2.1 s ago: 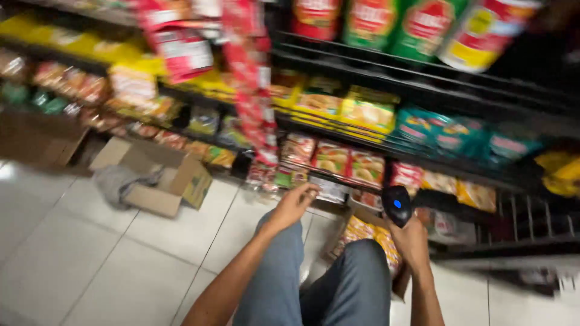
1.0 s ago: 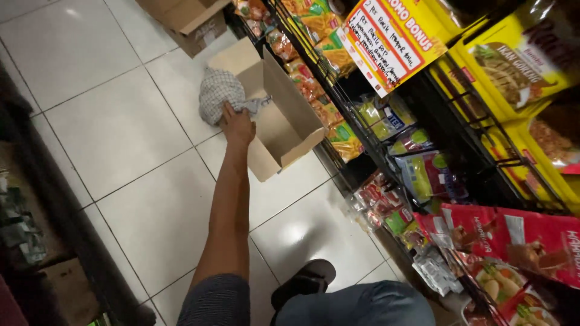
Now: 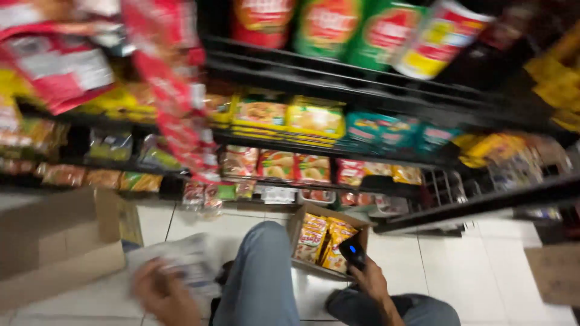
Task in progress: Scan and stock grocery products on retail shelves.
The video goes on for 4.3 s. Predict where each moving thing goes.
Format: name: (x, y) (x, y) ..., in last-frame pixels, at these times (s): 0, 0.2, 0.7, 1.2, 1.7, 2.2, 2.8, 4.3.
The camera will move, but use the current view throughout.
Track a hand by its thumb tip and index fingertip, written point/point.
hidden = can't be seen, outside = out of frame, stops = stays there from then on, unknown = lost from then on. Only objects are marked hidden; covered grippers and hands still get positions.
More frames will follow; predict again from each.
black handheld barcode scanner: (353, 254) (361, 244) (322, 264) (333, 293) (297, 292) (331, 269) (318, 240) (326, 237)
checkered cleaning cloth: (177, 267) (293, 255) (281, 273) (322, 273) (344, 308) (358, 240) (418, 211) (390, 207)
left hand: (170, 269)/(157, 264) (306, 271)/(311, 265) (342, 276)/(336, 274) (336, 286)/(343, 288) (296, 285)/(305, 289) (338, 282)/(327, 279) (326, 246)/(330, 249) (336, 246)/(336, 244)
right hand: (351, 266)/(358, 258) (358, 252)/(355, 246) (336, 293)/(342, 256) (321, 280)/(314, 261) (351, 304)/(340, 262) (364, 254)/(367, 247) (412, 223)/(423, 209) (388, 216)/(388, 210)

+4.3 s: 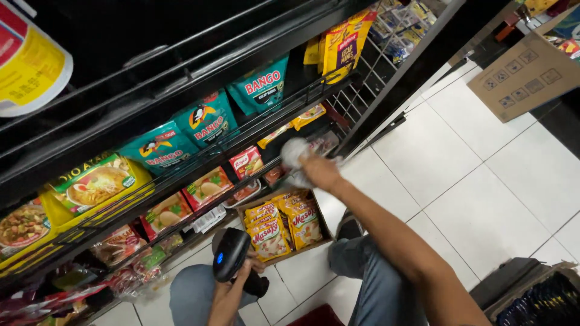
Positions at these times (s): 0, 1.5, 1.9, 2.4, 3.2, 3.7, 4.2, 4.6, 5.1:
checkered cleaning cloth: (301, 160) (288, 163) (301, 133) (298, 140) (301, 137) (305, 142) (289, 162) (301, 151) (306, 167)
left hand: (251, 263)/(254, 255) (243, 256)/(248, 253) (238, 259)/(240, 252) (242, 261)/(244, 254) (242, 265)/(244, 258) (249, 264)/(249, 258) (254, 262)/(254, 258) (251, 262)/(252, 258) (257, 261)/(258, 265)
right hand: (307, 168)/(304, 162) (284, 169)/(286, 156) (297, 135)/(292, 116) (271, 160)/(274, 155) (287, 150)/(295, 143) (306, 151)/(300, 141) (289, 172)/(289, 165) (304, 147)/(303, 143) (307, 161)/(309, 160)

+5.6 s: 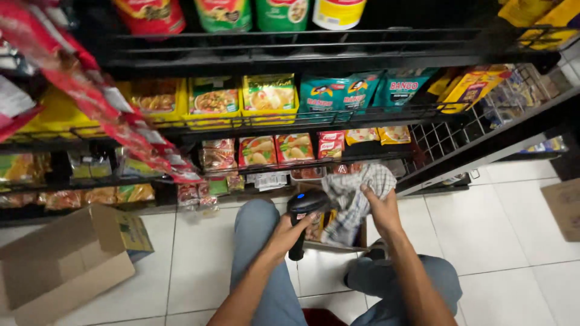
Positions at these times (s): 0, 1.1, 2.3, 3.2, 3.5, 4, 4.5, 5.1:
black handheld barcode scanner: (304, 210) (315, 200) (419, 168) (407, 205) (397, 216) (464, 244) (465, 267) (465, 264)
checkered cleaning cloth: (353, 197) (272, 145) stops
yellow Masako seasoning packet: hidden hidden (318, 218) (370, 188) (367, 202) (361, 206) (371, 216) (364, 221)
left hand: (313, 217)/(313, 221) (322, 214)/(321, 208) (317, 222)/(318, 202) (344, 191)/(365, 185) (355, 206)/(356, 176) (316, 175)/(359, 182) (346, 185)/(371, 194) (356, 200)/(370, 206)
right hand: (361, 188)/(370, 174) (335, 200)/(330, 195) (414, 167)/(409, 167) (408, 196)/(396, 200) (383, 215)/(385, 208) (446, 254)/(463, 240) (449, 283)/(493, 258) (394, 227)/(385, 234)

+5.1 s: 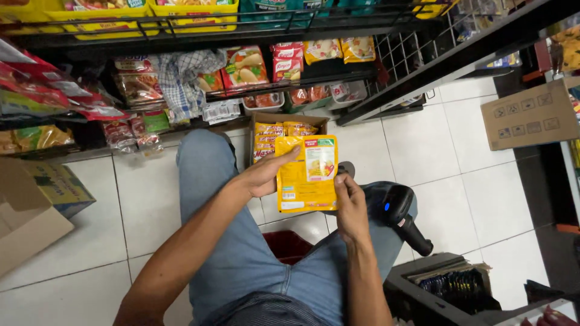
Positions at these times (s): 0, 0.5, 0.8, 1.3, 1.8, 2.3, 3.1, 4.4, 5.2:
black handheld barcode scanner: (404, 214) (404, 214) (404, 214) (404, 214) (384, 209) (329, 212) (328, 217) (325, 218) (355, 205)
yellow Masako seasoning packet: (306, 174) (315, 176) (312, 173) (319, 155) (311, 147) (300, 137) (303, 138) (303, 137) (323, 158)
left hand: (297, 150)/(314, 154) (294, 142)/(319, 152) (288, 136)/(317, 139) (307, 162)/(320, 158) (270, 130)/(315, 144) (268, 129)/(304, 130) (272, 131)/(302, 132) (275, 131)/(303, 133) (292, 145)/(327, 155)
right hand: (338, 178)/(329, 185) (347, 164)/(340, 177) (340, 174)/(335, 180) (364, 192)/(366, 181) (377, 229)/(391, 219) (320, 232)/(325, 225) (320, 238)/(324, 228) (318, 239)/(323, 230) (345, 214)/(365, 201)

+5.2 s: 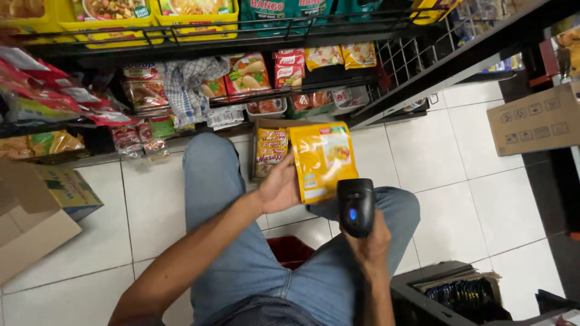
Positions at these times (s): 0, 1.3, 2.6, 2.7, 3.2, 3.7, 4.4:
black handheld barcode scanner: (356, 208) (437, 226) (439, 229) (438, 229) (432, 229) (415, 227) (410, 230)
yellow Masako seasoning packet: (324, 161) (330, 113) (329, 70) (328, 69) stops
left hand: (293, 148)/(328, 158) (327, 126)/(325, 123) (339, 102)/(340, 82) (334, 97)/(340, 81) (342, 93)/(332, 78) (308, 148)/(314, 133) (271, 166)/(272, 165)
right hand: (346, 217)/(366, 205) (453, 229)/(443, 215) (459, 234)/(444, 216) (458, 234)/(444, 217) (455, 238)/(434, 215) (417, 244)/(419, 234) (391, 250)/(431, 218)

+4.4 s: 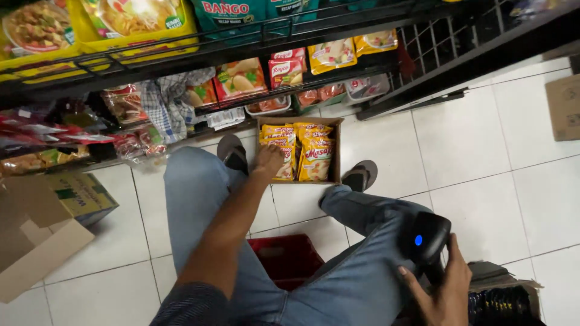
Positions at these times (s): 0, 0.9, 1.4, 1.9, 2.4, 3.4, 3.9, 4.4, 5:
black handheld barcode scanner: (428, 244) (429, 234) (430, 251) (430, 251) (430, 251) (430, 251) (406, 245) (324, 239) (315, 242)
yellow Masako seasoning packet: (315, 162) (315, 162) (329, 168) (329, 167) (321, 163) (322, 150) stops
left hand: (279, 158)/(280, 155) (294, 157)/(297, 156) (308, 180)/(323, 175) (280, 158)/(319, 158) (299, 164)/(309, 158) (279, 157)/(309, 155) (273, 156)/(311, 156) stops
right hand: (402, 271)/(454, 238) (439, 278)/(451, 241) (362, 192)/(335, 190) (337, 209)/(342, 197) (339, 202)/(340, 200) (393, 266)/(451, 265) (393, 261)/(419, 251) (317, 260)/(317, 247) (307, 261)/(311, 246)

